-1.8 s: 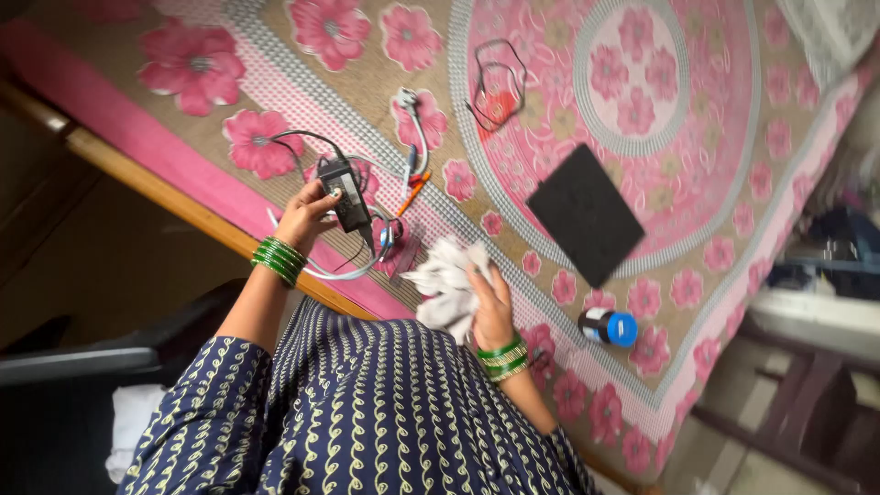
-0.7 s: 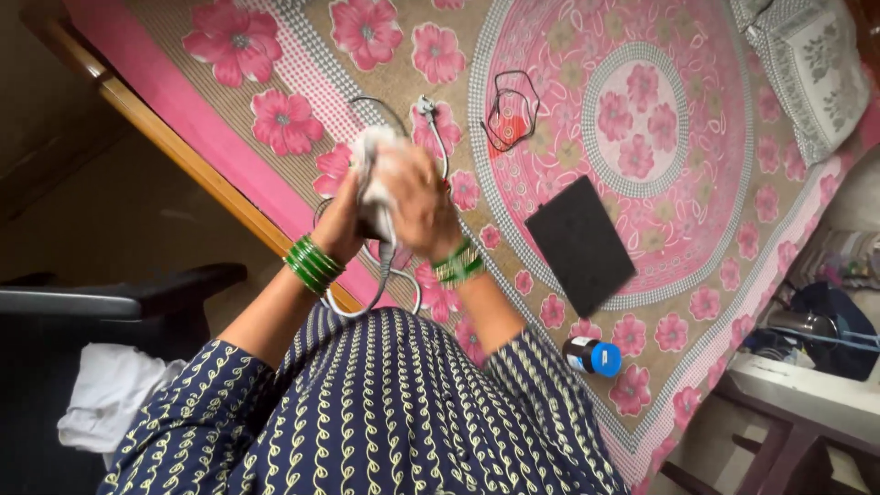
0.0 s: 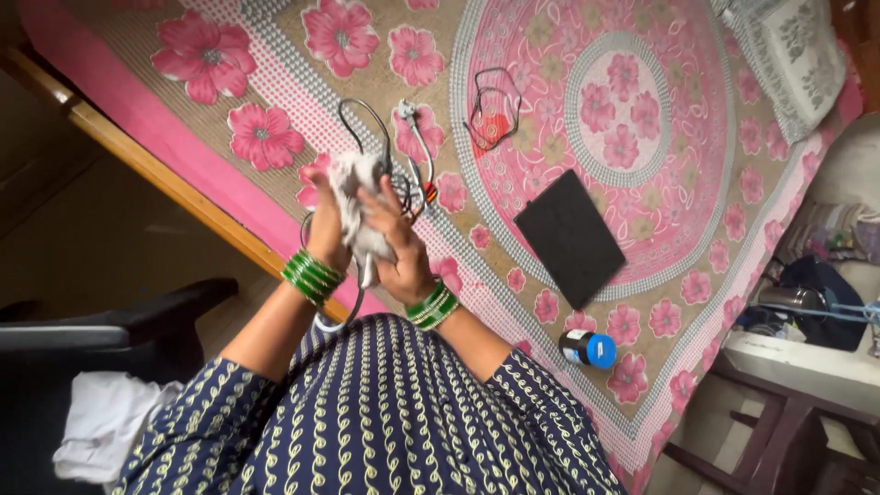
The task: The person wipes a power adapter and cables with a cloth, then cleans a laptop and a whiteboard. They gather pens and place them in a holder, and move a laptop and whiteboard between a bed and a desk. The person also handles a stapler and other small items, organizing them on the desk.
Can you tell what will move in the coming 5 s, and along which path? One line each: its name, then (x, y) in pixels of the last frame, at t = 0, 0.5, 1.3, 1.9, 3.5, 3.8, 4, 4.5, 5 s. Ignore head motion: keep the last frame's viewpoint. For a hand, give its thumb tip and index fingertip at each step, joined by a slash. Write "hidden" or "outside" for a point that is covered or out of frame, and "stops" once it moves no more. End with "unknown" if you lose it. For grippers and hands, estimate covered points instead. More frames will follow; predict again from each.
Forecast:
black power adapter with cables: (364, 234) (353, 221) (338, 201) (343, 205) hidden (23, 172) (94, 126) (206, 159) hidden
off-white wiping cloth: (357, 203) (363, 187) (421, 222) (427, 177) (414, 240) (515, 121) (405, 55) (382, 95) (536, 51)
left hand: (308, 176)/(364, 172) (349, 176)/(368, 178) (309, 158)/(380, 184) (327, 170)/(372, 179) unknown
right hand: (359, 243)/(357, 221) (394, 207)/(383, 174) (406, 219)/(405, 194) (433, 189)/(442, 172) (420, 248)/(425, 229) (520, 81)/(514, 76) (418, 68)/(409, 36) (413, 121)/(392, 76) (556, 76)/(557, 43)

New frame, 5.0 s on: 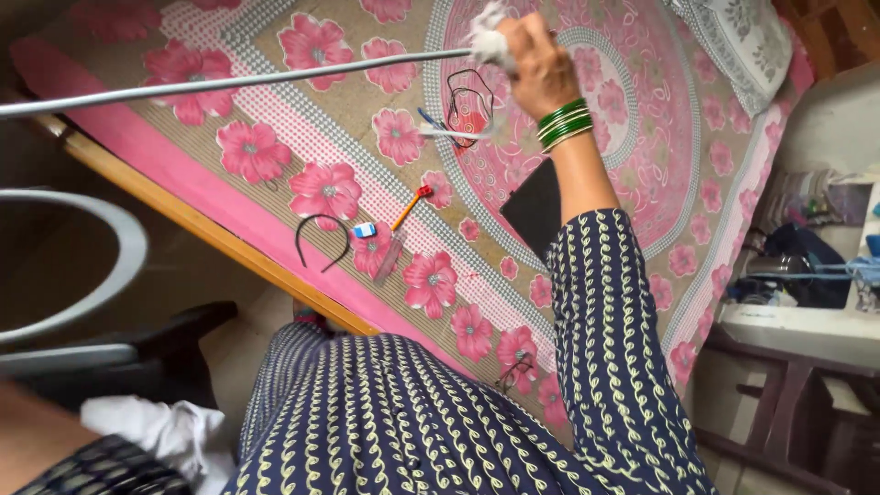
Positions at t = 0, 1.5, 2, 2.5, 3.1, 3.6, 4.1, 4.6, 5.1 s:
off-white wiping cloth: (491, 39) outside outside outside outside outside outside outside outside
left hand: (29, 155)/(80, 124) outside outside outside outside outside outside outside outside
right hand: (512, 60)/(508, 29) outside outside outside outside outside outside outside outside

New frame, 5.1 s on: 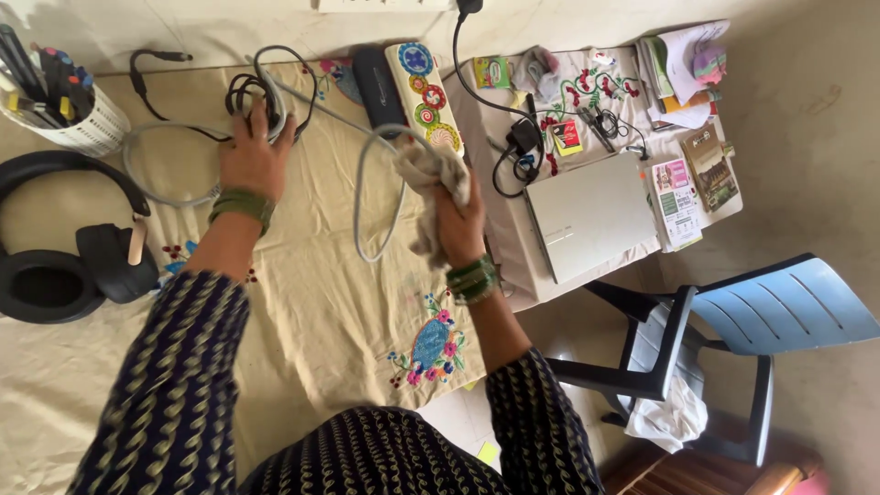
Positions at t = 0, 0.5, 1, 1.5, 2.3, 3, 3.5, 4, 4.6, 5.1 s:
off-white wiping cloth: (432, 179) (308, 59) (360, 117) (456, 305) outside outside outside outside outside outside
left hand: (279, 150)/(290, 117) (198, 183)/(177, 143) (183, 87)/(182, 75) (284, 220)/(271, 186) outside/(517, 489) outside outside outside outside outside
right hand: (437, 187)/(444, 164) (314, 72)/(313, 32) (367, 121)/(379, 103) (451, 337)/(460, 305) outside outside outside outside outside outside

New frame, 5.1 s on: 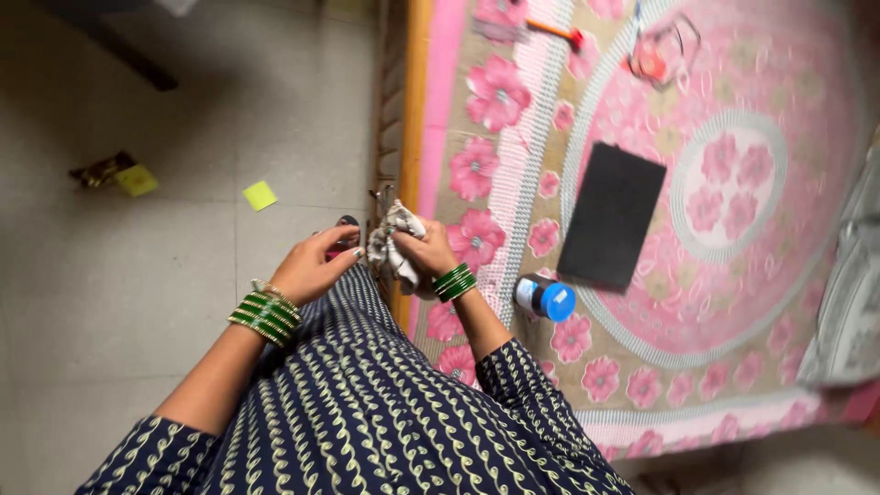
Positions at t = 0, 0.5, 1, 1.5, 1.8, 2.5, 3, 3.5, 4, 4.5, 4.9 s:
off-white wiping cloth: (399, 241) (20, 486) outside outside outside outside outside outside outside outside (209, 481)
thin-framed eyeglasses: (381, 220) (123, 352) outside outside outside outside outside hidden hidden hidden hidden
left hand: (355, 251)/(356, 229) (179, 339)/(193, 317) outside outside outside outside outside outside outside outside (53, 285)/(85, 274)
right hand: (395, 234)/(392, 229) (176, 358)/(178, 346) outside outside outside outside outside outside outside (180, 441)/(192, 424) (284, 419)/(291, 408)

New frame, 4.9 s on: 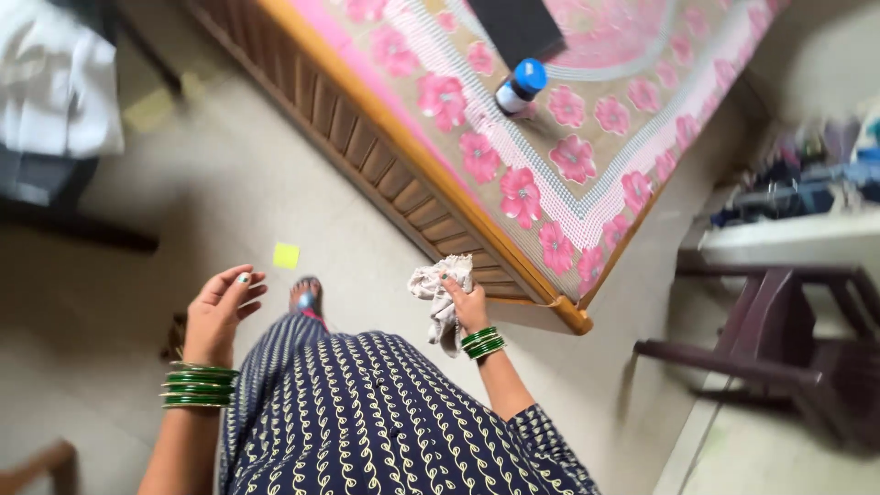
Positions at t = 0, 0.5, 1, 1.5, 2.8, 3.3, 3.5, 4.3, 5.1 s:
off-white wiping cloth: (440, 292) (447, 225) (454, 71) (405, 0) outside stops
left hand: (243, 280)/(250, 270) (281, 119)/(288, 120) outside/(304, 3) outside outside outside outside outside outside
right hand: (445, 280)/(442, 278) (454, 204)/(455, 201) (454, 45)/(453, 44) outside outside outside outside outside outside

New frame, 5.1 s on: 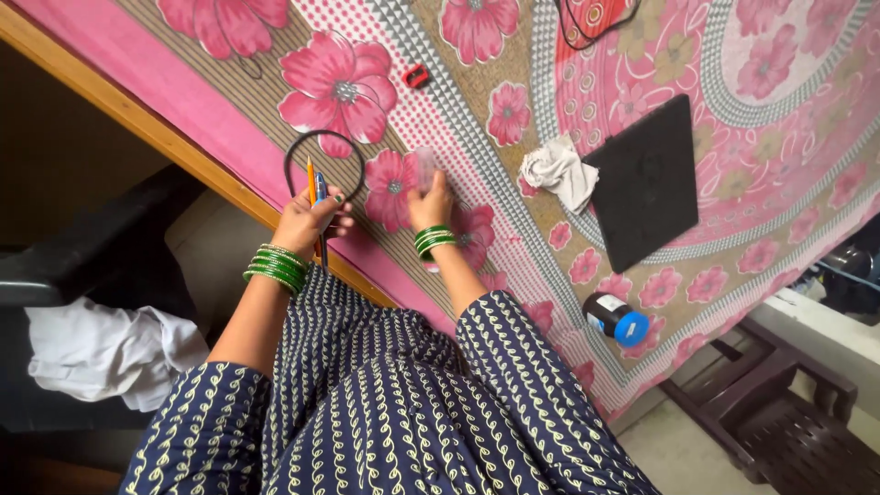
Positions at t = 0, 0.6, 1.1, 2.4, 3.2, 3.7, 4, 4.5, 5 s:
orange pencil: (312, 190) (311, 168) (381, 122) (373, 290) (336, 475) outside outside outside outside
blue pen: (322, 206) (322, 191) (393, 129) (395, 333) outside outside outside outside outside
red pencil sharpener: (417, 77) (430, 116) hidden hidden hidden hidden hidden hidden hidden
clear plastic ruler: (425, 172) (443, 98) (560, 62) (549, 410) outside outside outside outside outside
thin black USB cable: (598, 21) (598, 21) (598, 21) (482, 369) outside outside outside outside outside
left hand: (335, 199)/(335, 195) (343, 179)/(337, 174) (410, 137)/(404, 138) (414, 278)/(409, 280) (347, 474)/(329, 463) outside outside outside outside
right hand: (412, 188)/(435, 169) (424, 120)/(432, 106) (544, 75)/(561, 57) (503, 371)/(495, 367) (418, 493)/(412, 484) outside outside outside outside

